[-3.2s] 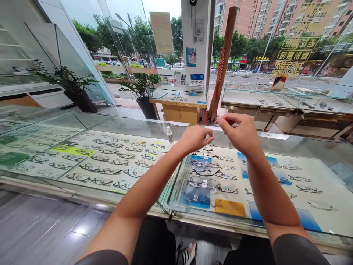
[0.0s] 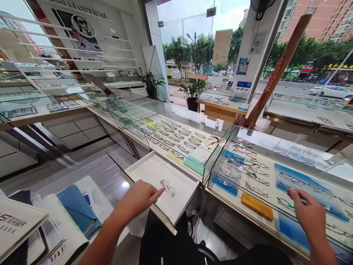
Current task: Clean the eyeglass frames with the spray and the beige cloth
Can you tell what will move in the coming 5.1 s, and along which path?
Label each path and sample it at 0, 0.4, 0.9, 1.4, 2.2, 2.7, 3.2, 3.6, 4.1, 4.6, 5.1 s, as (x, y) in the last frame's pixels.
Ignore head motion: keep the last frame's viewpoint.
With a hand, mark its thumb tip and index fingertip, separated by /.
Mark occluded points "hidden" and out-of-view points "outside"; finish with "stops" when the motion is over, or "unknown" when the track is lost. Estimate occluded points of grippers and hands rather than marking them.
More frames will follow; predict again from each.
thin metal-rimmed eyeglasses: (241, 170) (241, 170) (242, 168) (242, 169) (190, 174) (197, 164) (201, 158) stops
left hand: (166, 192)/(151, 205) (217, 173)/(209, 171) (241, 166)/(241, 164) (237, 167)/(237, 167) (184, 172)/(185, 173) (197, 162)/(196, 164) (200, 162)/(199, 159) (203, 163)/(201, 160) (194, 169)/(194, 167) (210, 172)/(209, 173) (246, 154)/(244, 152)
right hand: (291, 190)/(288, 192) (292, 190)/(288, 191) (291, 188)/(286, 191) (290, 189)/(286, 191) (292, 194)/(293, 196) (293, 194)/(294, 195) (293, 193)/(293, 196) (293, 192)/(292, 196) stops

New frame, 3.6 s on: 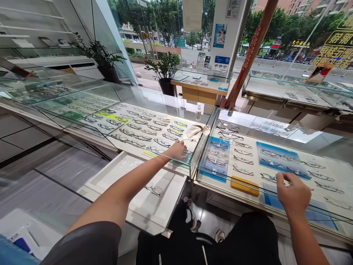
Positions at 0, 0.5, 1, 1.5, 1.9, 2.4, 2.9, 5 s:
dark-rimmed eyeglasses with tag: (233, 151) (233, 151) (233, 151) (226, 144) (229, 143) (194, 189) hidden (180, 160)
left hand: (188, 157)/(185, 154) (178, 167)/(177, 165) (197, 174)/(196, 177) (233, 141)/(230, 139) (226, 143)/(226, 143) (182, 183)/(184, 184) unknown

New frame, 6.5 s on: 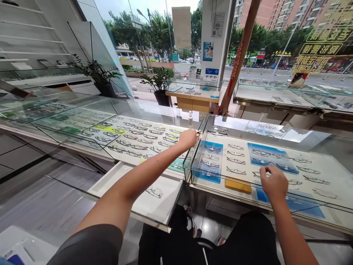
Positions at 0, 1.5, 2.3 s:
beige cleaning cloth: (197, 135) (258, 158) (258, 161)
black-framed eyeglasses: (218, 132) (220, 132) (201, 155)
left hand: (198, 137)/(196, 137) (217, 134)/(216, 133) (196, 156)/(195, 156)
right hand: (263, 168)/(262, 172) (254, 165)/(257, 159) (256, 166)/(258, 161)

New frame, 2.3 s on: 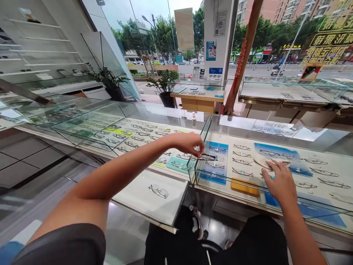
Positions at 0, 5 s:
left hand: (200, 158)/(199, 157) (159, 158)/(159, 159)

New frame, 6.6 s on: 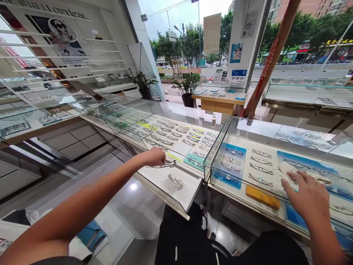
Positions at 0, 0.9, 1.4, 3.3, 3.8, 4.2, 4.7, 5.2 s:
black round-rimmed eyeglasses: (167, 163) (245, 165) (244, 165) (237, 163) stops
dark thick-armed eyeglasses: (192, 138) hidden hidden (194, 139) (191, 139) (183, 153) (180, 176) (225, 152)
left hand: (163, 165)/(163, 166) (238, 160)/(236, 163) (238, 165)/(239, 163) (190, 142)/(192, 142) (189, 141)/(190, 142) (181, 155)/(181, 155) (173, 175)/(172, 176) (212, 152)/(212, 152)

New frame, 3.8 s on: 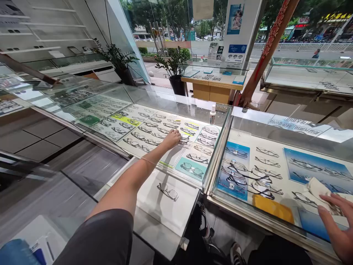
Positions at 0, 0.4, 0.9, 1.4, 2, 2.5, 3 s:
dark thick-armed eyeglasses: (183, 140) (173, 163) (168, 208) (241, 188) (255, 149) (256, 153) (258, 159)
left hand: (180, 141)/(182, 141) (170, 163)/(171, 162) (160, 202)/(158, 205) (222, 188)/(220, 187) (248, 151)/(247, 147) (251, 158)/(249, 151) (253, 163)/(254, 154)

